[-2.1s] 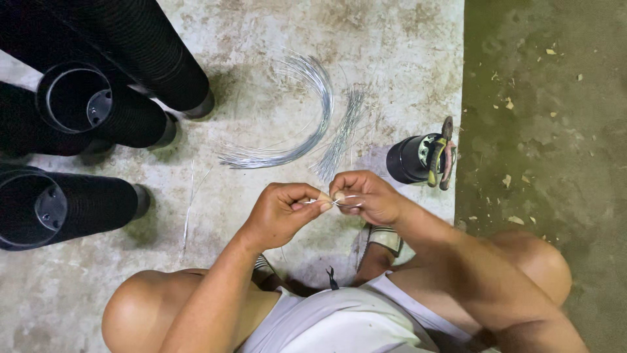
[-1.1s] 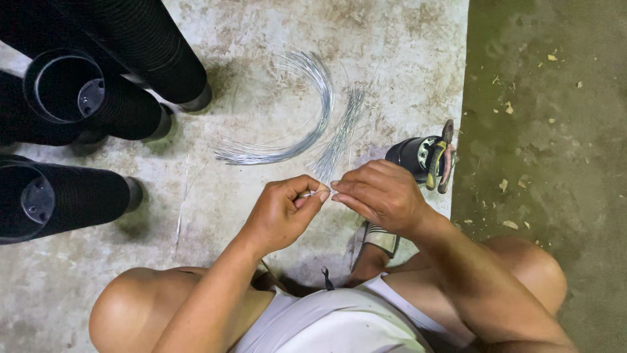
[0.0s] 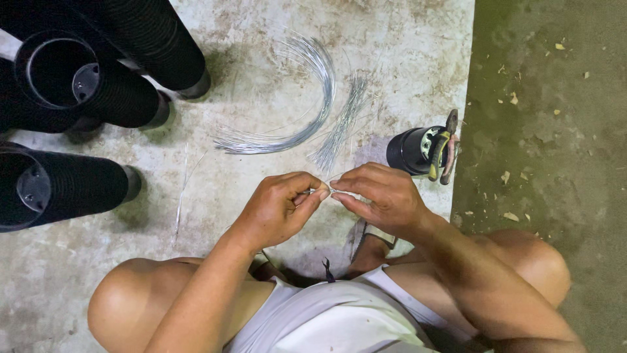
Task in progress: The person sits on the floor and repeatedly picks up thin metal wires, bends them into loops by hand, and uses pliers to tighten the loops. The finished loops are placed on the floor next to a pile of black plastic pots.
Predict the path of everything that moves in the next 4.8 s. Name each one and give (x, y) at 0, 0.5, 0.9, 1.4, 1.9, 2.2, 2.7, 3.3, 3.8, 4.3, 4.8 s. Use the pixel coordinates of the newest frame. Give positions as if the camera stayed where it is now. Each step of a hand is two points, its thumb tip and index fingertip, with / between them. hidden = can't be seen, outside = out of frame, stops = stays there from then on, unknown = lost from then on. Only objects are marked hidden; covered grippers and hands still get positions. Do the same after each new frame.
pliers with yellow and pink handles: (447, 143) (447, 143) (447, 143) (447, 143) (447, 143) (447, 143) (447, 143) (447, 141) (451, 143) (371, 156) (331, 200)
twisted thin silver wires: (329, 190) (330, 197) (327, 190) (332, 193) (331, 189) (336, 193) (337, 175) (321, 163) (305, 149) (306, 156) (300, 157)
left hand: (323, 195)/(322, 192) (324, 204)/(315, 202) (321, 193)/(318, 199) (326, 198)/(323, 201) (325, 194)/(321, 195) (327, 195)/(325, 197) (332, 180)/(322, 166) (322, 171)/(317, 163) (295, 168)/(296, 154) (289, 168)/(297, 174) (287, 183)/(291, 194)
right hand: (336, 199)/(333, 184) (342, 205)/(340, 195) (339, 207)/(338, 190) (342, 195)/(342, 191) (346, 193)/(334, 190) (351, 187)/(337, 183) (355, 173)/(351, 166) (424, 156)/(459, 142) (435, 154)/(474, 145) (370, 182)/(371, 179) (333, 221)/(324, 212)

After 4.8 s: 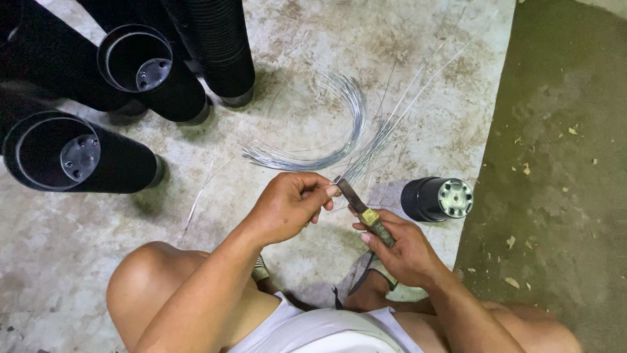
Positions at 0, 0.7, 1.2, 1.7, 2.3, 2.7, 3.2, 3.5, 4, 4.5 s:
pliers with yellow and pink handles: (368, 216) (367, 223) (370, 213) (371, 219) (374, 224) (376, 228) (370, 224) stops
twisted thin silver wires: (349, 171) (345, 180) (344, 166) (350, 170) (350, 179) (349, 183) (348, 178) (348, 178) (350, 181) (352, 183)
left hand: (334, 192)/(333, 203) (335, 198)/(333, 211) (330, 187)/(329, 180) (330, 188)/(334, 170) (333, 195)/(331, 190) (335, 198)/(336, 205) (335, 194)/(338, 205) (334, 193)/(340, 208) stops
right hand: (363, 237)/(355, 227) (361, 239)/(352, 224) (364, 236)/(355, 224) (366, 240)/(360, 224) (371, 242)/(370, 235) (372, 243)/(366, 230) (363, 245)/(352, 234) (361, 243)/(356, 231) (359, 240)/(357, 226) (360, 238)/(359, 224)

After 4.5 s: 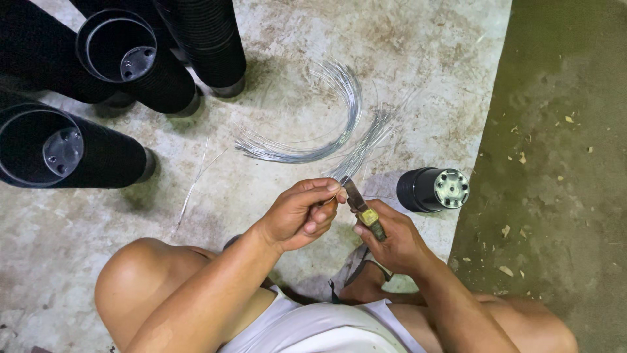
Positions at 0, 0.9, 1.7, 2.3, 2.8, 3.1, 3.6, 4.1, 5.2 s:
pliers with yellow and pink handles: (368, 216) (363, 210) (366, 214) (363, 211) (376, 190) (437, 164) (459, 172) (465, 179) (465, 179)
twisted thin silver wires: (350, 174) (345, 165) (351, 169) (349, 163) (341, 154) (335, 150) (344, 155) (357, 160) (320, 183)
left hand: (331, 187)/(339, 200) (332, 185)/(333, 177) (333, 187)/(340, 198) (326, 181)/(336, 193) (331, 178)/(344, 175) (331, 175)/(337, 167) (334, 176)/(336, 166) (339, 185)/(343, 179) (310, 161)/(318, 163)
right hand: (358, 229)/(356, 215) (356, 228)/(356, 219) (358, 231)/(356, 218) (356, 232)/(352, 224) (367, 212)/(363, 205) (423, 178)/(430, 181) (443, 182)/(464, 185) (389, 170)/(375, 165) (339, 215)/(338, 212)

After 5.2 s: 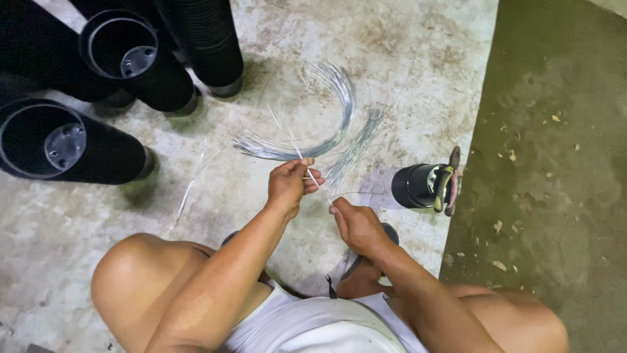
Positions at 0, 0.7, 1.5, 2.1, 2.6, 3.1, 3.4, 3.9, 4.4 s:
twisted thin silver wires: (315, 180) (301, 178) (208, 192) (199, 190) stops
thin silver wire strands: (361, 193) (361, 193) (364, 194) (367, 194) (364, 190) (354, 147) (334, 140) (324, 141) (327, 154)
left hand: (306, 161)/(314, 163) (268, 133)/(274, 132) (351, 185)/(341, 148) (304, 154)/(295, 128) (306, 159)/(299, 135) (306, 154)/(303, 140) (306, 160)/(305, 148) (282, 164)/(287, 164) (220, 133)/(215, 121)
right hand: (335, 213)/(334, 210) (349, 225)/(346, 225) (232, 217)/(237, 213) (372, 198)/(370, 204) (375, 182)/(371, 188) (354, 154)/(354, 151) (332, 152)/(329, 151) (329, 166)/(320, 153) (415, 193)/(409, 179)

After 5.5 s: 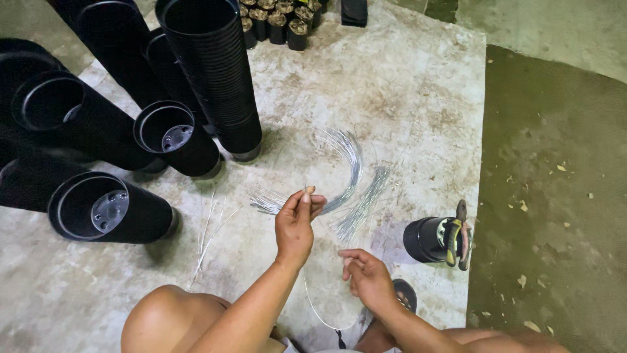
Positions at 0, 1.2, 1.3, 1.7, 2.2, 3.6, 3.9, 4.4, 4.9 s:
thin silver wire strands: (312, 299) (347, 212) (327, 236) (312, 241) (325, 235) (370, 243) (365, 235) (357, 246) (356, 247)
left hand: (306, 196)/(315, 189) (339, 213)/(345, 211) (321, 196)/(329, 193) (302, 193)/(310, 190) (285, 191)/(294, 188) (268, 192)/(275, 184) (348, 235)/(347, 225) (354, 245)/(355, 243) (353, 245)/(354, 244)
right hand: (349, 265)/(340, 256) (354, 224)/(361, 201) (343, 237)/(343, 218) (319, 254)/(324, 237) (347, 248)/(351, 245) (384, 250)/(384, 247) (373, 237)/(374, 238) (360, 250)/(359, 249) (363, 250)/(361, 254)

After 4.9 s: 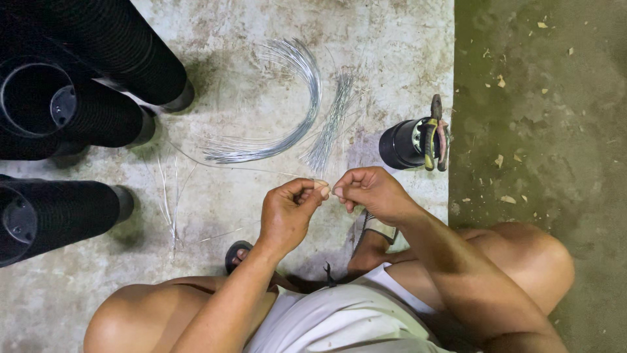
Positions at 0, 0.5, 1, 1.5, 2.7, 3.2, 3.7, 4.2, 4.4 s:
thin silver wire strands: (330, 191) (329, 192) (330, 202) (333, 202) (335, 204) (337, 208) (338, 191) (358, 208) (358, 195)
left hand: (325, 192)/(326, 190) (325, 195)/(322, 195) (329, 205)/(331, 213) (329, 205)/(326, 204) (332, 209)/(327, 209) (332, 206)/(331, 216) (321, 204)/(335, 181) (340, 217)/(340, 216) (320, 207)/(329, 199)
right hand: (339, 192)/(338, 196) (335, 201)/(332, 198) (351, 237)/(348, 220) (344, 204)/(342, 209) (345, 207)/(342, 212) (339, 215)/(341, 209) (344, 191)/(348, 196) (370, 194)/(385, 204) (423, 163)/(447, 180)

